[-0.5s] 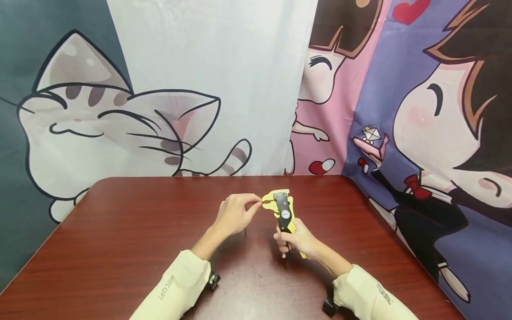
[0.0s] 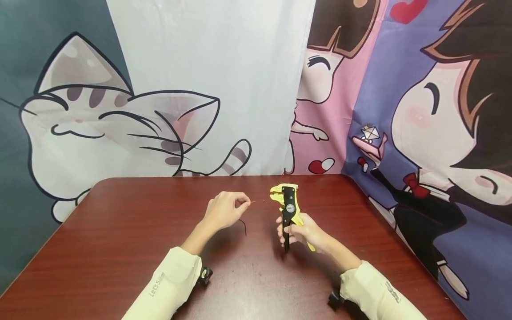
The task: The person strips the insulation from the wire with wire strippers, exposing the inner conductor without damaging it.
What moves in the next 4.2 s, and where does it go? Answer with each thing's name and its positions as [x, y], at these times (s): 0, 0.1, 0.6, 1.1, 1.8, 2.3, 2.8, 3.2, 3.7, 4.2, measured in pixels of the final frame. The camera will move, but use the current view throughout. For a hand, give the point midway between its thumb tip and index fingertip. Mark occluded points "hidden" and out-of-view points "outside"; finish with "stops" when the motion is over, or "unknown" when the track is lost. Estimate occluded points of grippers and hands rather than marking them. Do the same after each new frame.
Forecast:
yellow and black wire stripper: [290, 211] [291, 209] [291, 213] [290, 217] [288, 220] [283, 223] [278, 223] [281, 220] [285, 206] [278, 183]
short red wire: [247, 203] [246, 203] [242, 221] [236, 229] [227, 240] stops
short red wire: hidden hidden hidden hidden hidden hidden [222, 211] [239, 204] [247, 182] [242, 166]
left hand: [249, 204] [248, 205] [241, 225] [239, 239] [227, 216] [221, 220] [219, 216] [239, 205] [248, 184] [241, 167]
right hand: [281, 228] [283, 225] [285, 226] [284, 230] [281, 236] [276, 238] [272, 239] [274, 235] [278, 220] [270, 197]

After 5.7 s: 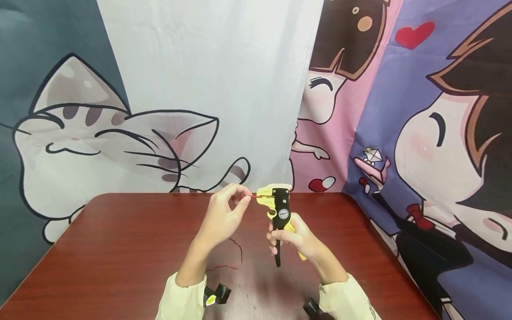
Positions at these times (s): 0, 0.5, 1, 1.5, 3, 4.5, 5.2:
yellow and black wire stripper: [283, 216] [284, 217] [281, 218] [286, 226] [293, 230] [289, 229] [288, 228]
short red wire: [249, 196] [250, 196] [250, 199] [257, 203] [263, 208] [258, 207] [257, 207]
left hand: [249, 199] [249, 198] [250, 204] [257, 207] [263, 211] [258, 209] [257, 208]
right hand: [270, 236] [271, 236] [269, 241] [275, 249] [281, 253] [273, 253] [272, 252]

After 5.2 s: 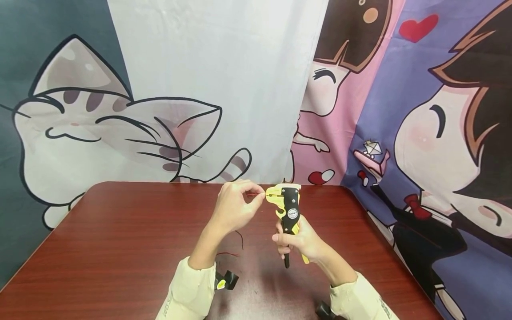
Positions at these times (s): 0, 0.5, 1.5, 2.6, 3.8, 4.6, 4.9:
yellow and black wire stripper: [292, 216] [291, 215] [293, 211] [293, 221] [285, 231] stops
short red wire: [262, 195] [262, 194] [261, 191] [237, 214] [231, 244] stops
left hand: [262, 196] [262, 195] [260, 193] [238, 214] [242, 241] [240, 227] [245, 217]
right hand: [276, 239] [276, 238] [279, 233] [278, 242] [272, 252] stops

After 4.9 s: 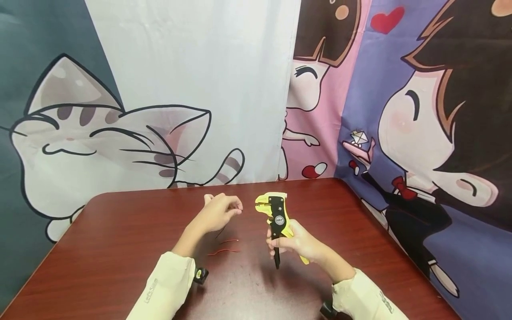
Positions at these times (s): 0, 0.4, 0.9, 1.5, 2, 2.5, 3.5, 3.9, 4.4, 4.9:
yellow and black wire stripper: [279, 222] [280, 220] [283, 220] [284, 222] [282, 221] [280, 217] [281, 222] [277, 226] [272, 230] [272, 227]
short black wire: [230, 218] [232, 214] [238, 214] [239, 216] [243, 213] [241, 213] hidden hidden hidden [227, 230]
left hand: [240, 213] [243, 202] [248, 205] [249, 208] [253, 207] [252, 206] [230, 218] [226, 224] [228, 231] [233, 220]
right hand: [268, 242] [269, 239] [271, 241] [273, 244] [271, 243] [269, 241] [273, 236] [276, 234] [272, 235] [273, 229]

